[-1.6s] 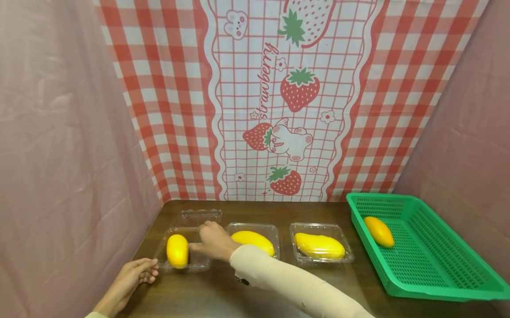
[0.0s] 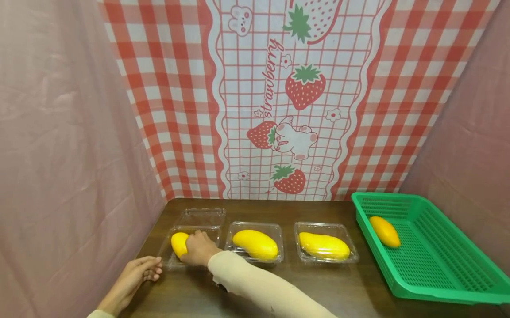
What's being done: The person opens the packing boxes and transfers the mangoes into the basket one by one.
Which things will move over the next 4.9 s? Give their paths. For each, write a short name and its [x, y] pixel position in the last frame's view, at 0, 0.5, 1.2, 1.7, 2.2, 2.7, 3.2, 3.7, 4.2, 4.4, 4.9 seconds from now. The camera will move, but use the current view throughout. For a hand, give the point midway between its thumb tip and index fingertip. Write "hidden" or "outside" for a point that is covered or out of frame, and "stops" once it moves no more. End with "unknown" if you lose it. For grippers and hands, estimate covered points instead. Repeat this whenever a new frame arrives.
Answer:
yellow mango: [183, 246] [183, 246] [184, 246] [188, 242] [194, 236] [200, 230] [210, 225] [224, 219] [243, 213] [251, 212] [263, 210]
right hand: [193, 253] [188, 251] [193, 251] [198, 247] [204, 242] [209, 236] [219, 229] [231, 224] [249, 218] [256, 216] [267, 215]

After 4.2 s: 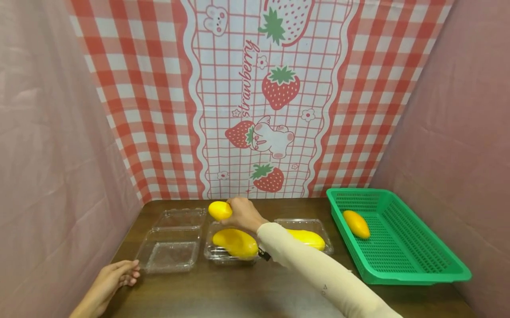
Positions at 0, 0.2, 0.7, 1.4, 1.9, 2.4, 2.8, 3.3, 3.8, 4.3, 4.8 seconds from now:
yellow mango: [223, 212] [231, 211] [243, 209] [260, 207] [270, 206] [286, 203] [296, 203] [306, 200] [318, 200] [335, 200] [348, 199]
right hand: [229, 217] [236, 214] [247, 213] [264, 211] [275, 209] [289, 207] [300, 205] [309, 202] [322, 201] [338, 203] [350, 204]

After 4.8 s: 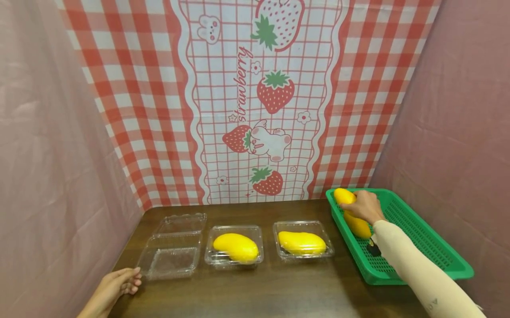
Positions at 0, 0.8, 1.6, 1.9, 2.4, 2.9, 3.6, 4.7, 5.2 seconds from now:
yellow mango: [347, 200] [364, 203] [375, 210] [374, 212] [374, 214] [374, 217] [375, 222] stops
right hand: [349, 204] [366, 209] [377, 214] [376, 217] [377, 219] [377, 222] [377, 224] [367, 211] [348, 202]

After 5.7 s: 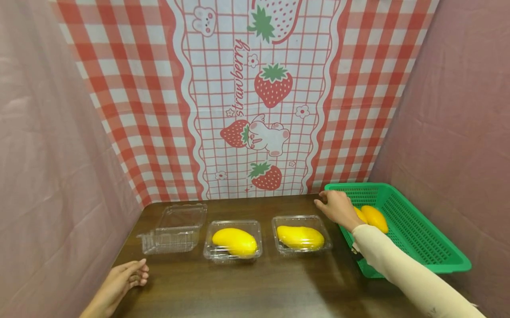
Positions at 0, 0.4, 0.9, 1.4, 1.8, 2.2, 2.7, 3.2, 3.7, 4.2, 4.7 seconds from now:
left hand: [154, 263] [171, 266] [187, 265] [200, 263] [209, 262] [214, 260] stops
right hand: [321, 198] [300, 204] [274, 216] [258, 229] [240, 239] [226, 248] [219, 251] [215, 258] [216, 255] stops

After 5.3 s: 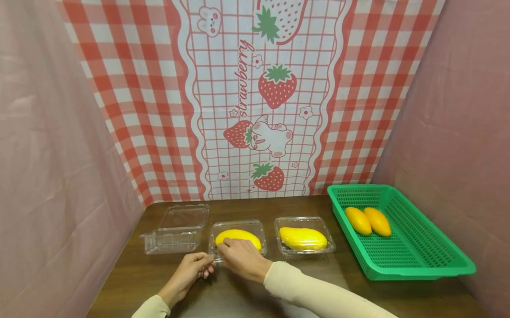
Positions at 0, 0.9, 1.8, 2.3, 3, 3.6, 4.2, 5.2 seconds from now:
clear plastic clamshell box: [237, 241] [237, 241] [237, 237] [237, 233] [237, 228] [238, 229] [238, 231] [238, 235]
right hand: [228, 254] [241, 247] [252, 215] [257, 204] [264, 197] [266, 212] [267, 218] [263, 215]

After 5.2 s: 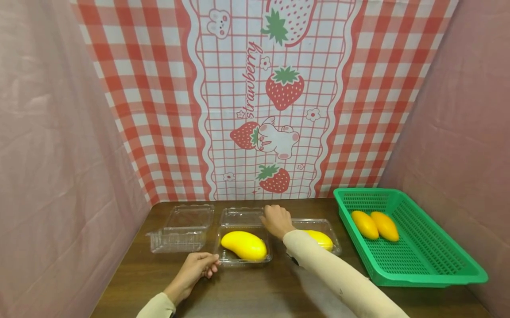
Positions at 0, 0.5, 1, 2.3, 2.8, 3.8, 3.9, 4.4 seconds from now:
yellow mango: [244, 246] [244, 246] [244, 246] [243, 245] [242, 244] [241, 241] [240, 240] [242, 234]
right hand: [269, 217] [261, 220] [253, 232] [254, 251] [254, 251] [252, 247] [252, 246] [253, 238]

